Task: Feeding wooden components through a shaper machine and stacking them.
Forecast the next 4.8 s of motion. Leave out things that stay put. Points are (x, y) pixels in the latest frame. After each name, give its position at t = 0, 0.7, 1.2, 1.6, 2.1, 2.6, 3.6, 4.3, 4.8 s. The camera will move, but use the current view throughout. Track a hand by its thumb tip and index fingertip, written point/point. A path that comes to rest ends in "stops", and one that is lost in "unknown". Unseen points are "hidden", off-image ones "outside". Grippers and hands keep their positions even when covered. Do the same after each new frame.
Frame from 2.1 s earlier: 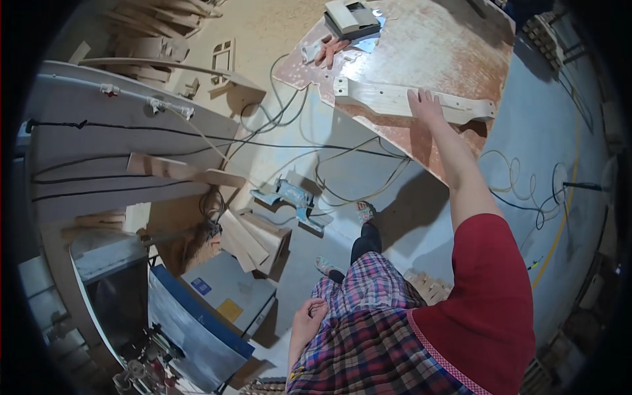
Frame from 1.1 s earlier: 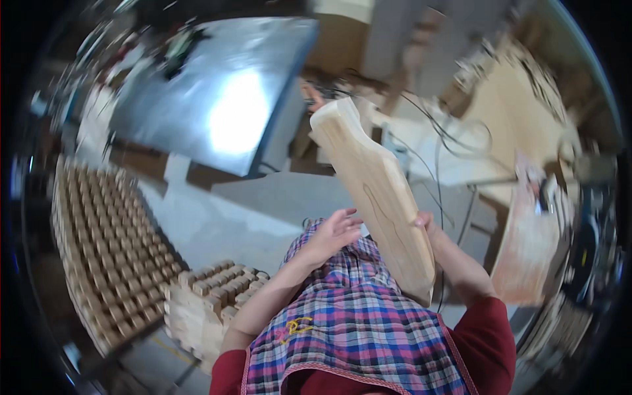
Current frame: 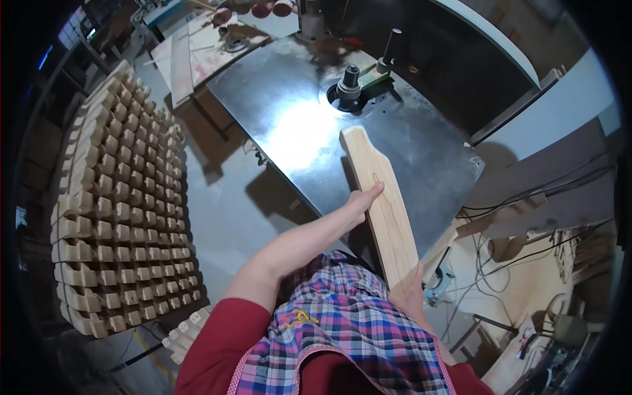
curved pale wooden component with dark grain line: (387, 209) (389, 165) (385, 163) (391, 160) (399, 146) (374, 135) (292, 101) (277, 93) (278, 86)
left hand: (381, 183)/(378, 192) (385, 136)/(382, 147) (380, 141)/(377, 151) (386, 151)/(380, 160) (389, 145)/(387, 156) (361, 136)/(365, 146) (260, 95)/(265, 100) (241, 88)/(247, 93) (241, 83)/(246, 90)
right hand: (390, 297)/(420, 267) (387, 238)/(415, 214) (386, 239)/(413, 212) (411, 235)/(428, 203) (444, 200)/(444, 165) (420, 192)/(421, 160) (313, 105)/(304, 116) (291, 94)/(286, 103) (294, 86)/(288, 93)

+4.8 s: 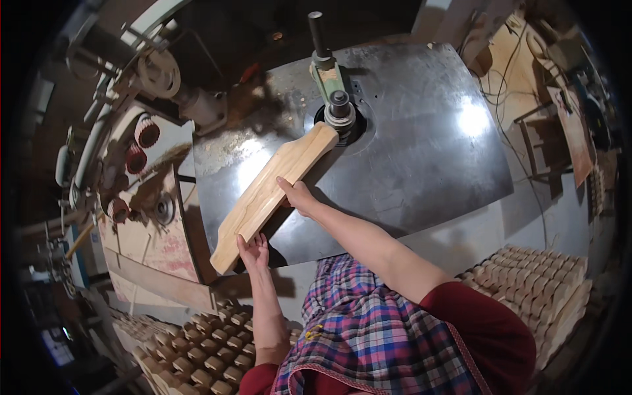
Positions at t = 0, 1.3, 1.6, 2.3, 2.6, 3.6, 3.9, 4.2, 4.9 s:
curved pale wooden component with dark grain line: (267, 193) (292, 223) (314, 211) (405, 171) (412, 158) (359, 170) (322, 171) (292, 191) (266, 195)
left hand: (237, 236)/(244, 231) (279, 238)/(279, 235) (302, 216)/(309, 216) (384, 185)/(385, 183) (395, 169)/(395, 168) (338, 177)/(340, 175) (303, 188)/(308, 184) (275, 210)/(282, 206) (254, 221)/(260, 215)
right hand: (286, 176)/(285, 186) (303, 224)/(302, 224) (326, 211)/(325, 208) (478, 198)/(474, 171) (483, 184)/(480, 157) (406, 176)/(396, 192) (360, 160)/(351, 176) (322, 173)/(318, 183) (290, 182)/(293, 185)

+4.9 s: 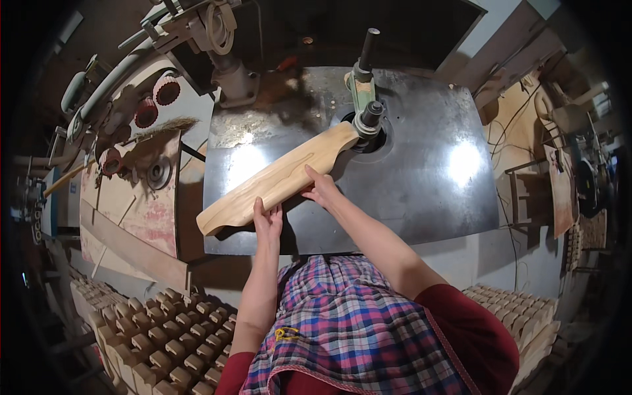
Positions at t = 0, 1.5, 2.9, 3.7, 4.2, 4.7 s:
curved pale wooden component with dark grain line: (276, 181) (280, 318) outside outside outside outside
left hand: (258, 203)/(264, 200) (250, 358)/(245, 346) outside outside outside outside
right hand: (305, 173)/(304, 178) (322, 254)/(310, 250) outside outside outside outside

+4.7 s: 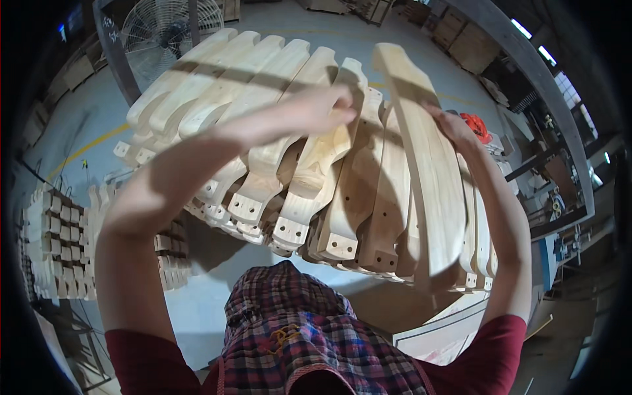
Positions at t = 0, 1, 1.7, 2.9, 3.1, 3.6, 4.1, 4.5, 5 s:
curved pale wooden component with dark grain line: (430, 163) (359, 162) (369, 174) hidden hidden hidden hidden hidden hidden
curved yellowish wooden component with drilled ends: (326, 146) (321, 145) (304, 185) hidden hidden hidden hidden hidden hidden
curved pale wooden component: hidden hidden hidden (118, 251) (113, 249) (108, 252) (75, 353) outside outside
left hand: (352, 114)/(347, 106) (301, 183)/(302, 135) (299, 172)/(292, 139) (164, 368)/(167, 370) (151, 356)/(154, 359) (134, 349)/(136, 351) (94, 346)/(96, 354) outside outside
right hand: (417, 108)/(419, 127) (384, 99)/(385, 113) (361, 120)/(359, 107) (129, 290)/(118, 284) (131, 280)/(123, 280) (124, 279)/(119, 283) (67, 341)/(81, 359) outside outside

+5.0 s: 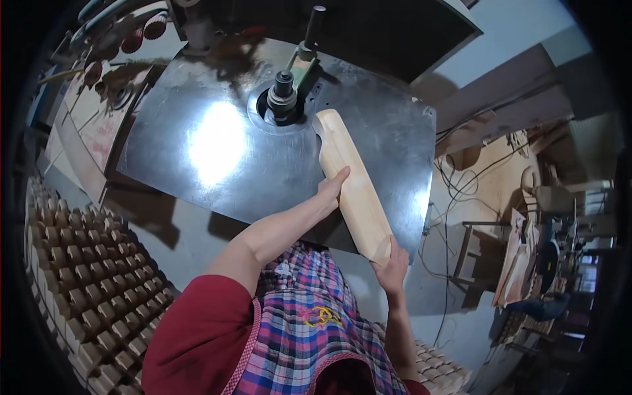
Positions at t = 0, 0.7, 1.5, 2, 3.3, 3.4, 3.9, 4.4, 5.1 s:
curved pale wooden component: (353, 188) (352, 160) (356, 141) (356, 133) (239, 137) (227, 133) (200, 137) (193, 124) (200, 129)
left hand: (348, 169)/(345, 177) (335, 146)/(331, 155) (348, 146)/(343, 157) (340, 138)/(346, 151) (198, 146)/(205, 149) (187, 145)/(195, 149) (159, 153)/(168, 155) (150, 147)/(160, 151) (165, 161)/(176, 163)
right hand: (375, 262)/(393, 237) (386, 225)/(394, 198) (417, 175)/(409, 155) (415, 156)/(404, 137) (275, 143)/(265, 160) (262, 139)/(255, 155) (222, 140)/(219, 153) (212, 122)/(211, 135) (204, 138)/(207, 147)

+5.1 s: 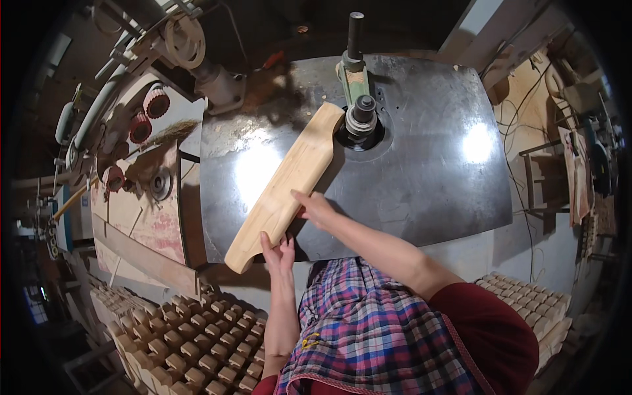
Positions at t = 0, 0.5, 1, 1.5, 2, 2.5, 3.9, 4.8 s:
curved pale wooden component: (286, 188) (292, 208) (364, 200) (421, 172) (408, 162) (387, 166) (285, 195) (269, 195)
left hand: (261, 234)/(270, 229) (321, 261)/(325, 250) (346, 198)/(339, 205) (434, 181)/(436, 183) (411, 169)/(414, 170) (383, 173)/(386, 172) (254, 223)/(261, 220) (241, 223)/(247, 217)
right hand: (295, 195)/(297, 199) (300, 217)/(302, 218) (384, 197)/(382, 198) (473, 210)/(470, 176) (461, 200)/(460, 167) (440, 190)/(441, 165) (317, 177)/(321, 195) (294, 191)/(298, 203)

